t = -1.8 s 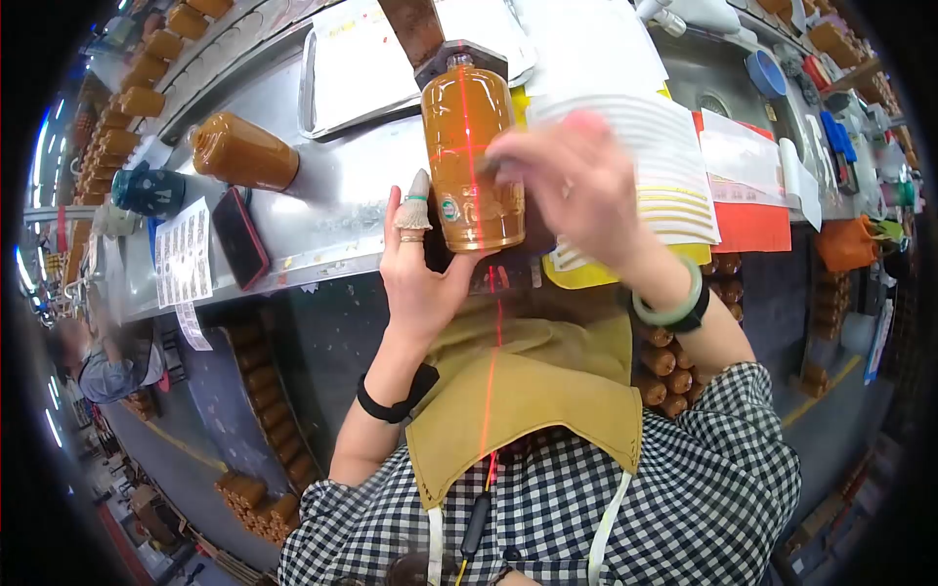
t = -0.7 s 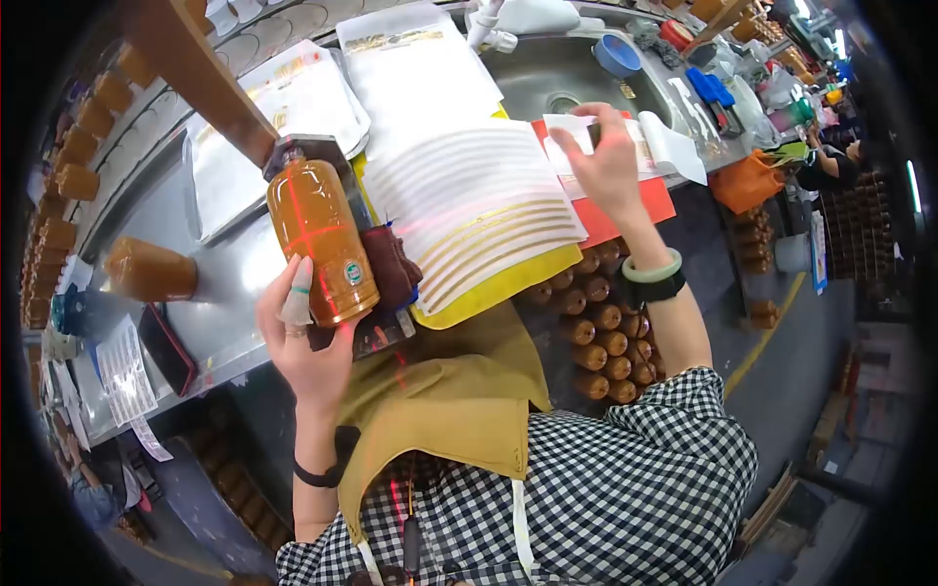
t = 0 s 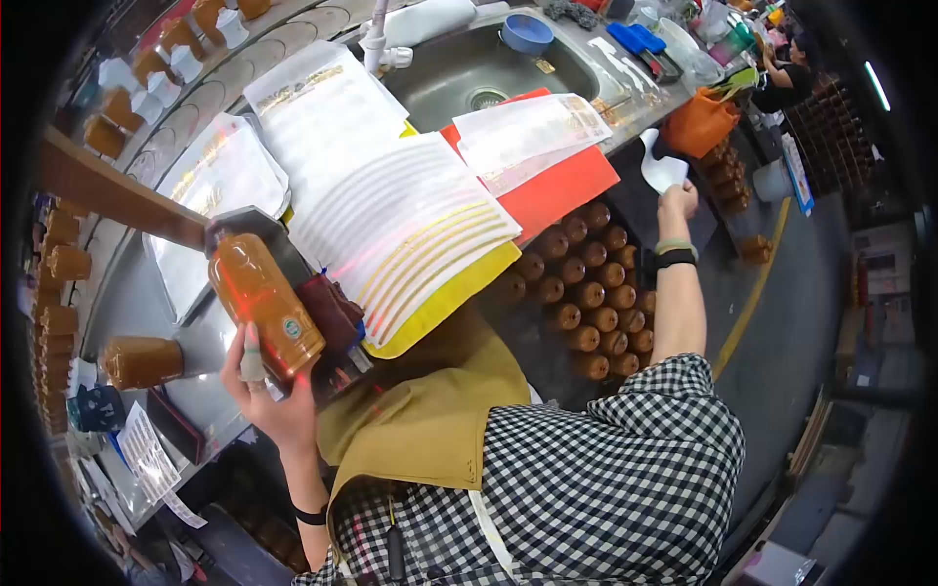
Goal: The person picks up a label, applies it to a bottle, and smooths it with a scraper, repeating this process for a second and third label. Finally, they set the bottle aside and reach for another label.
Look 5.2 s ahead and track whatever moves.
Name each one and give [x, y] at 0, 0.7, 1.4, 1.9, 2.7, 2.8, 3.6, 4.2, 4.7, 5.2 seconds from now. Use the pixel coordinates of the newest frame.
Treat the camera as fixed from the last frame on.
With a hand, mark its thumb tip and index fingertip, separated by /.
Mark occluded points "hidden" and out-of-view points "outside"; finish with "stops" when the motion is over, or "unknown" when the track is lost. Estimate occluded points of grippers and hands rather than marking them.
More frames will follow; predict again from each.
amber glazed bottle: [265, 303] [268, 301] [262, 302] [257, 311] [256, 308] [258, 306] [261, 304] [248, 311] stops
dark green scraper card: hidden hidden hidden hidden hidden hidden [210, 189] [249, 245] stops
gold character decal label: hidden hidden hidden hidden [192, 214] [194, 212] [162, 265] [226, 305] stops
left hand: [299, 358]/[248, 324] [300, 356]/[252, 324] [299, 357]/[251, 330] [311, 362]/[228, 327] [307, 361]/[223, 326] [307, 361]/[224, 326] [301, 363]/[231, 323] [253, 315]/[233, 290] [248, 320]/[223, 286] [236, 323]/[225, 291]
right hand: [673, 186]/[676, 178] [643, 134]/[643, 134] [520, 68]/[526, 66] [448, 87]/[455, 78] [226, 184]/[228, 174] [204, 198]/[199, 189] [195, 229]/[198, 215] [229, 275]/[232, 265] stops

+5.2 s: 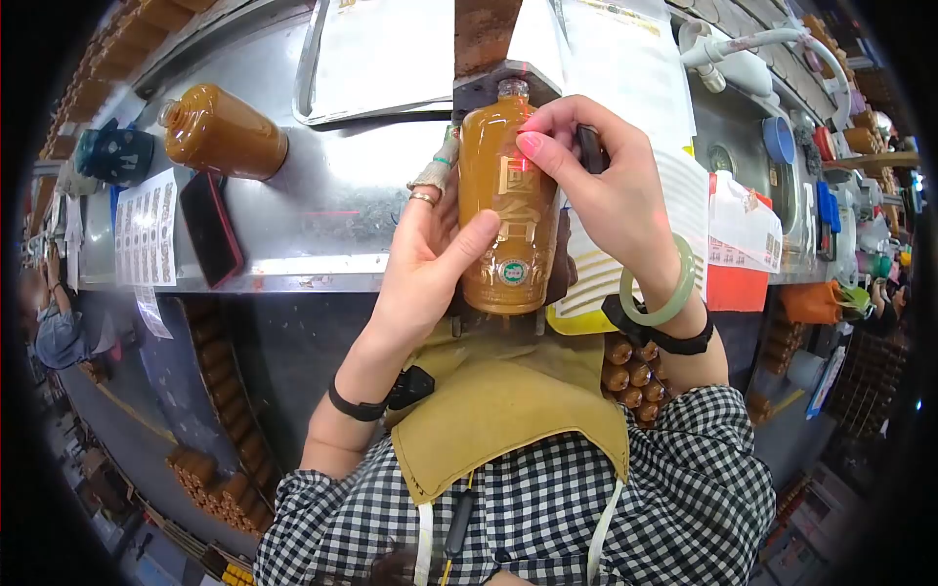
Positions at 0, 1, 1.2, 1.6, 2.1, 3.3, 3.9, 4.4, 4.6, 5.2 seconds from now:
dark green scraper card: [589, 148] [589, 149] [589, 148] [613, 158] [593, 222] [592, 220] [594, 225] [601, 203] [593, 167] [589, 165]
right hand: [527, 145]/[531, 136] [530, 146]/[531, 136] [530, 145]/[532, 138] [554, 142]/[549, 118] [527, 219]/[557, 146] [525, 219]/[555, 145] [544, 208]/[554, 152] [541, 190]/[563, 133] [516, 158]/[546, 103] [506, 166]/[547, 106]

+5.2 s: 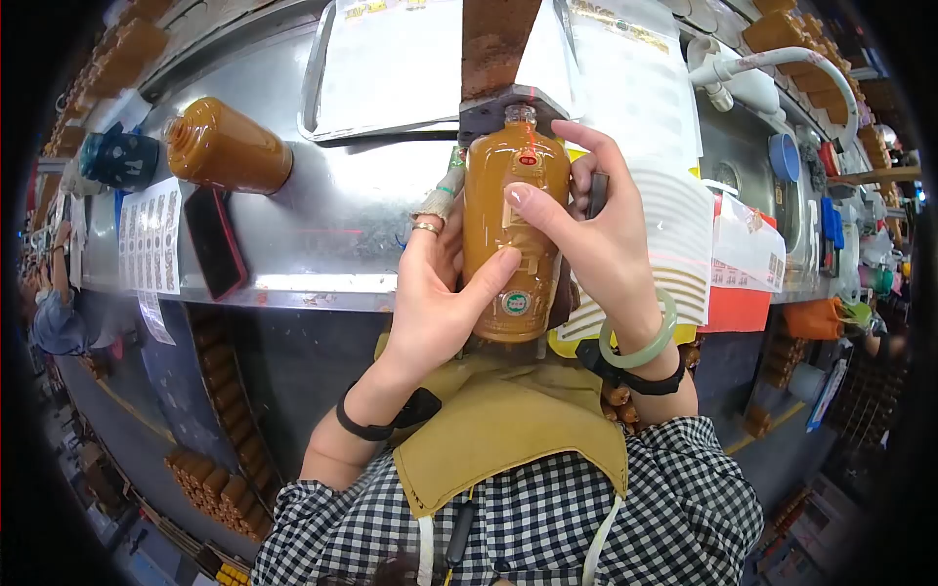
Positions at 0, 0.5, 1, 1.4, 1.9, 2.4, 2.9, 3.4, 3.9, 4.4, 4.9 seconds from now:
dark green scraper card: [596, 196] [602, 224] [597, 225] [597, 224] [540, 178] [616, 165] [595, 180] [594, 170] [566, 77] [612, 187] [595, 208]
left hand: [515, 252]/[468, 167] [511, 216]/[458, 141] unknown
right hand: [513, 197]/[555, 134] [541, 207]/[566, 152] [538, 212]/[563, 152] [539, 210]/[563, 152] [583, 183]/[557, 149] [636, 153]/[619, 126] [536, 170]/[551, 142] [543, 152]/[550, 143] [602, 86]/[566, 49] [578, 167]/[583, 134] [534, 198]/[557, 145]

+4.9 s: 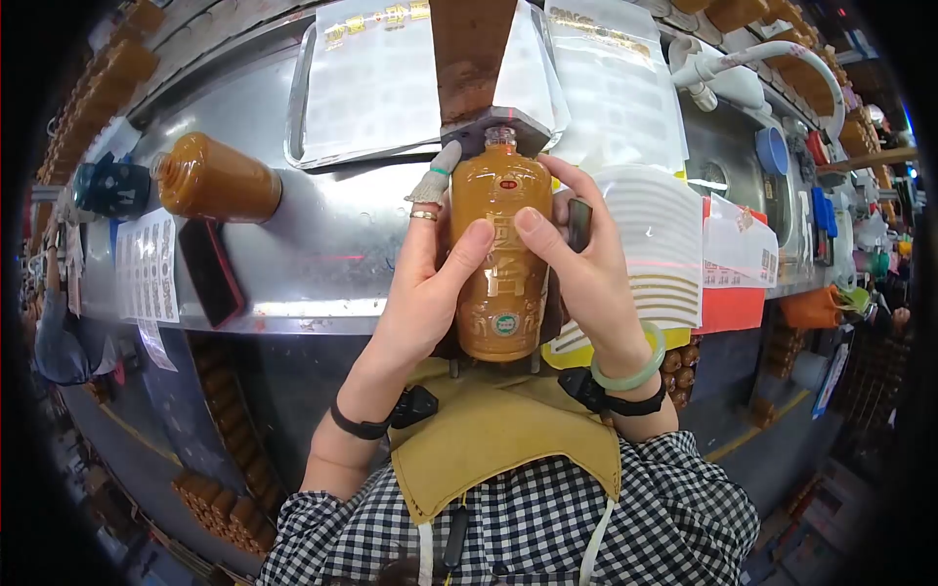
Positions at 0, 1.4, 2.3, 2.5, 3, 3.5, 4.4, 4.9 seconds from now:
dark green scraper card: [577, 226] [581, 253] [510, 273] [510, 353] [612, 256] [599, 241] [573, 234] [625, 202]
right hand: [516, 221]/[538, 164] [520, 264]/[544, 182] [563, 287]/[538, 278] [558, 357]/[530, 363] [618, 254]/[653, 210] [615, 235]/[612, 192] [579, 231]/[591, 192] [639, 195]/[644, 155]

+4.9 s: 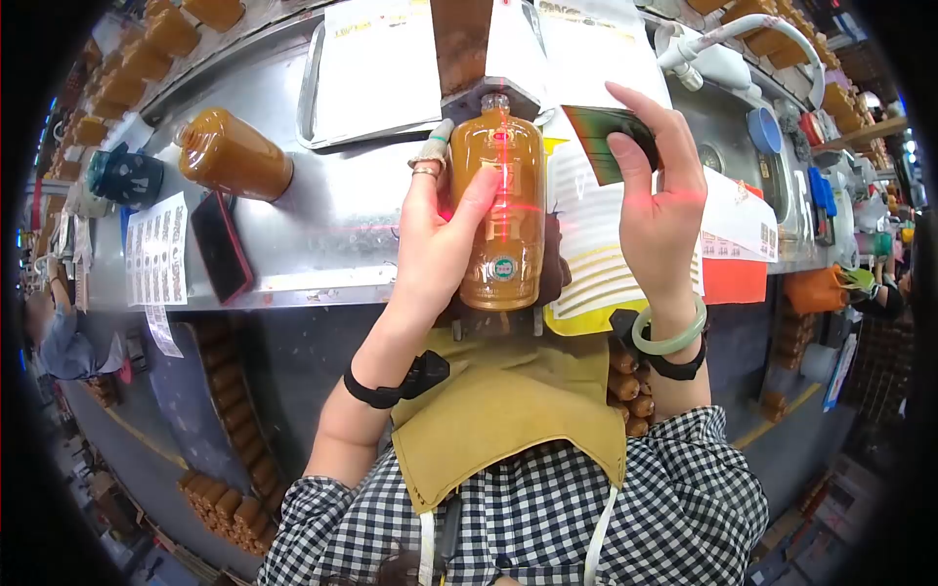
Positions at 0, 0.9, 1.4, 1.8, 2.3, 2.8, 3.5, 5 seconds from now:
dark green scraper card: [605, 141] [568, 77] [588, 77] [546, 134] [496, 206] [608, 171] [607, 152] [501, 335]
gold character decal label: [503, 190] [502, 192] [502, 193] [499, 190] [499, 190] [499, 191] [499, 191] [460, 191]
left hand: [492, 170]/[469, 131] [508, 243]/[523, 173] [499, 183]/[488, 139] [320, 149]/[390, 110] [292, 183]/[374, 131] [519, 299]/[508, 195] [520, 298]/[514, 185] [490, 294]/[444, 213]
right hand: [618, 136]/[616, 95] [573, 74]/[573, 41] [596, 72]/[597, 40] [467, 288]/[435, 266] [521, 206]/[495, 188] [609, 173]/[636, 139] [616, 146]/[634, 116] [534, 356]/[511, 362]

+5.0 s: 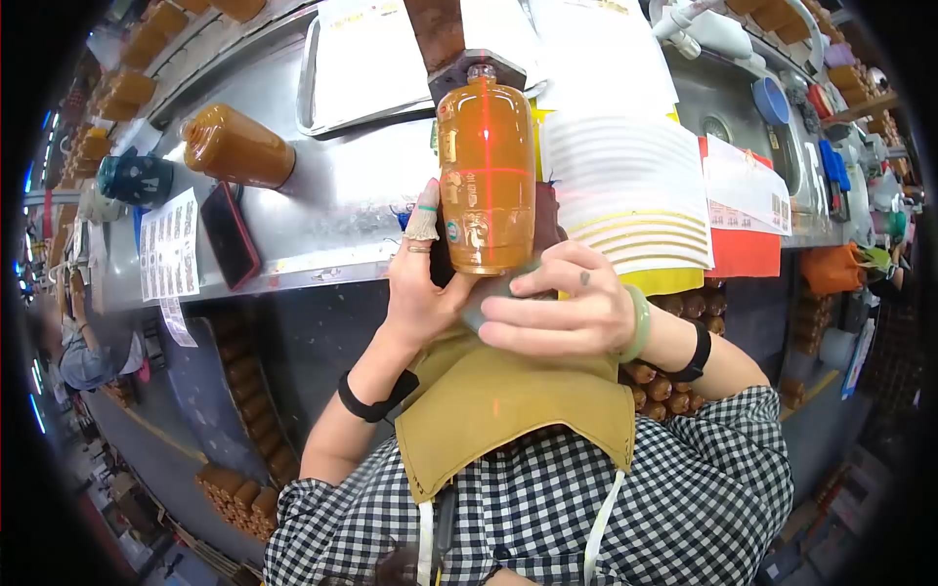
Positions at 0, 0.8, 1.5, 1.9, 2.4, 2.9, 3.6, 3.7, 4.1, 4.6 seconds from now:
dark green scraper card: [491, 300] [655, 168] hidden hidden [627, 164] [546, 147] [563, 150] [564, 153] [553, 136] [565, 130]
gold character decal label: [453, 164] [488, 153] hidden hidden hidden hidden hidden hidden hidden hidden
small clear text decal label: hidden hidden [738, 153] [686, 110] [550, 167] [487, 162] [486, 167] [483, 167] [495, 155] [489, 149]
left hand: [487, 265]/[435, 185] [488, 265]/[451, 178] [486, 256]/[458, 167] [500, 256]/[429, 169] [499, 264]/[426, 168] [482, 186]/[402, 110] [490, 189]/[460, 133] [487, 181]/[441, 114] [495, 193]/[418, 128] [496, 179]/[455, 128]
right hand: [526, 323]/[501, 328] [631, 175]/[641, 131] [739, 147]/[743, 147] [692, 101]/[695, 101] [573, 162]/[581, 152] [498, 153]/[509, 143] [502, 157]/[509, 144] [504, 158]/[511, 142] [506, 139]/[514, 130] [506, 122]/[525, 107]

